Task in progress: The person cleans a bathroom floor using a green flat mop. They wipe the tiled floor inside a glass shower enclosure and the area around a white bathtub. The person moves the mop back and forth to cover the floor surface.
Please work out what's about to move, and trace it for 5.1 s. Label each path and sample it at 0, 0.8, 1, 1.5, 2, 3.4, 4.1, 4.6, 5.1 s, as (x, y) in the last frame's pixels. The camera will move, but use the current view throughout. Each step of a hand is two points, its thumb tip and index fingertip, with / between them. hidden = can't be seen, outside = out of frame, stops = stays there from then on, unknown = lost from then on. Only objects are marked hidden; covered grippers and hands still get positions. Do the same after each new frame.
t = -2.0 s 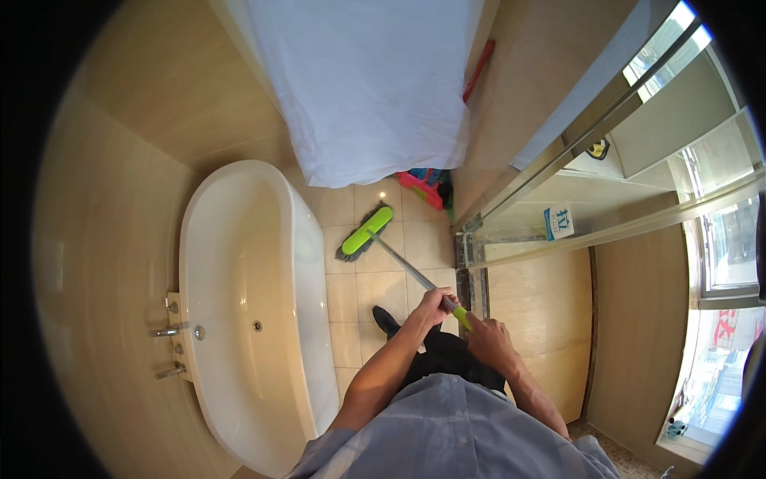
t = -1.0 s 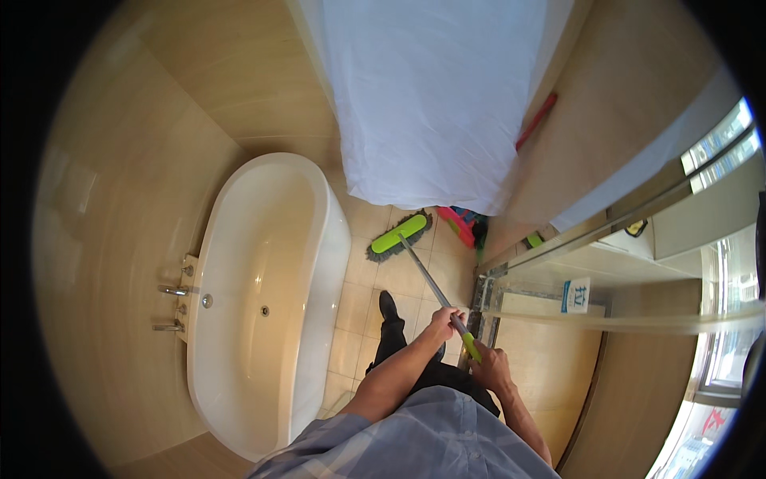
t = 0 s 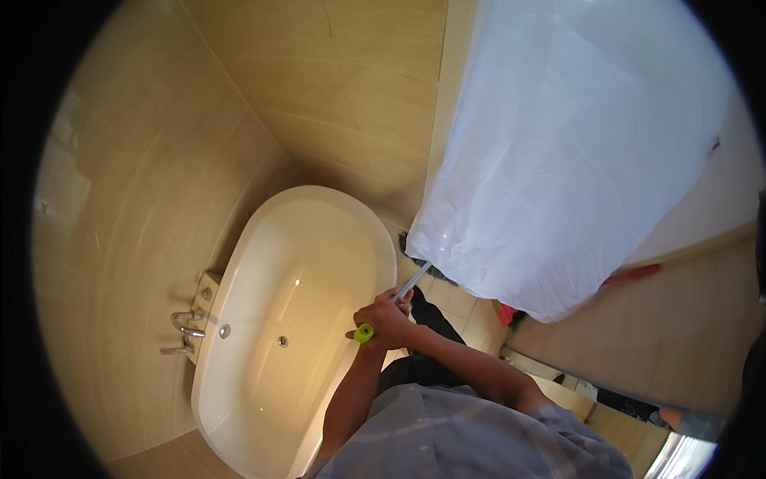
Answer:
green flat mop: (410, 283) (358, 173) (339, 151) (308, 141) (341, 159) (341, 165) (352, 192) (372, 168) (387, 303)
left hand: (389, 292)/(399, 295) (323, 185)/(331, 185) (304, 159)/(311, 157) (300, 132)/(292, 130) (328, 133)/(319, 136) (323, 147)/(319, 147) (335, 158)/(333, 159) (383, 194)/(379, 202) (418, 294)/(406, 289)
right hand: (358, 332)/(368, 326) (279, 161)/(286, 157) (270, 144)/(276, 140) (263, 117)/(274, 114) (291, 117)/(301, 112) (283, 126)/(288, 125) (296, 139)/(307, 138) (350, 190)/(363, 184) (395, 330)/(402, 323)

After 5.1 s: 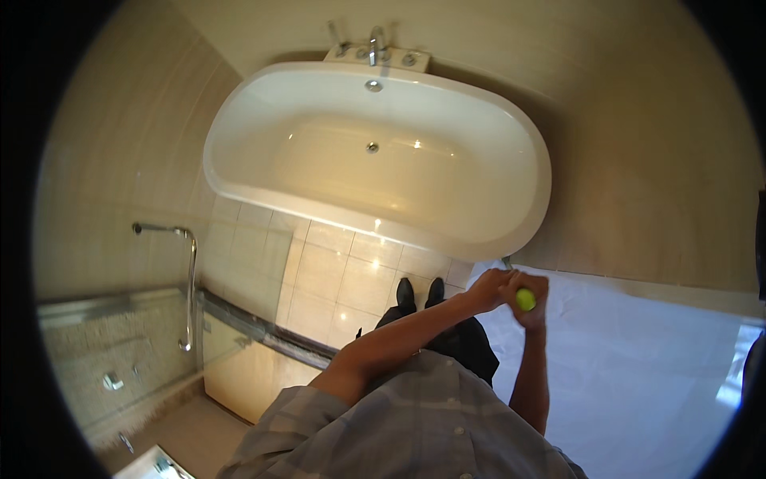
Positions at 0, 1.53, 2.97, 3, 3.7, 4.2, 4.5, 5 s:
green flat mop: (512, 271) (350, 311) (342, 285) (346, 284) (423, 299) (341, 334) (369, 344) (432, 335)
left hand: (514, 294)/(516, 282) (367, 324)/(376, 320) (409, 286)/(412, 287) (416, 284)/(418, 286) (472, 276)/(472, 278) (401, 333)/(409, 324) (417, 329)/(427, 323) (460, 290)/(464, 290)
right hand: (502, 289)/(512, 295) (380, 373)/(376, 369) (419, 308)/(419, 301) (427, 309)/(427, 301) (543, 309)/(530, 295) (410, 336)/(404, 330) (453, 333)/(443, 328) (531, 301)/(511, 300)

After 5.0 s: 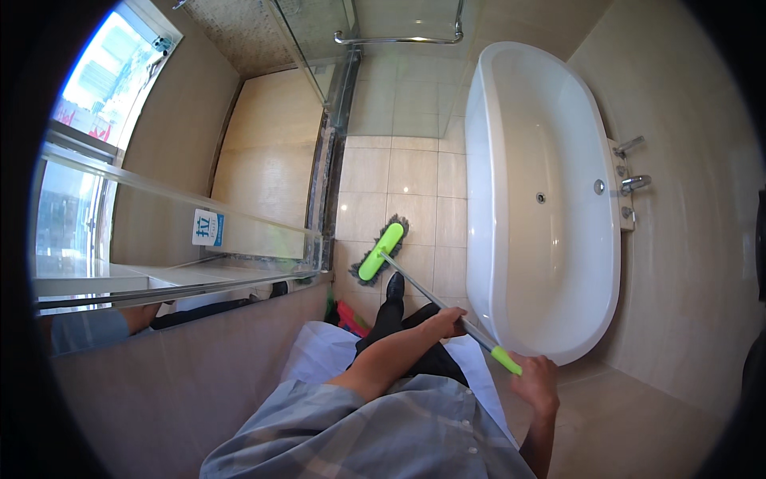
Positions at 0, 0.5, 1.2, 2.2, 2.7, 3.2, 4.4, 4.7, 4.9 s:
green flat mop: (425, 292) (404, 288) (487, 310) (468, 187) (483, 239) (510, 188) (536, 230) (468, 209) (457, 214)
glass shower door with chrome handle: (399, 43) (399, 43) (399, 43) (399, 43) (396, 36) (395, 35) (285, 92) stops
left hand: (463, 310)/(462, 314) (442, 304)/(443, 309) (516, 338)/(511, 343) (455, 169)/(455, 174) (431, 59)/(433, 44) (439, 62)/(443, 48) (480, 246)/(484, 267) (470, 237)/(472, 243) (474, 275)/(474, 280)
right hand: (516, 372)/(511, 354) (503, 353)/(494, 340) (554, 404)/(559, 389) (486, 281)/(494, 267) (511, 361)/(513, 353) (529, 265)/(546, 257) (551, 263)/(552, 277) (486, 286)/(499, 283) (481, 317)/(489, 312)

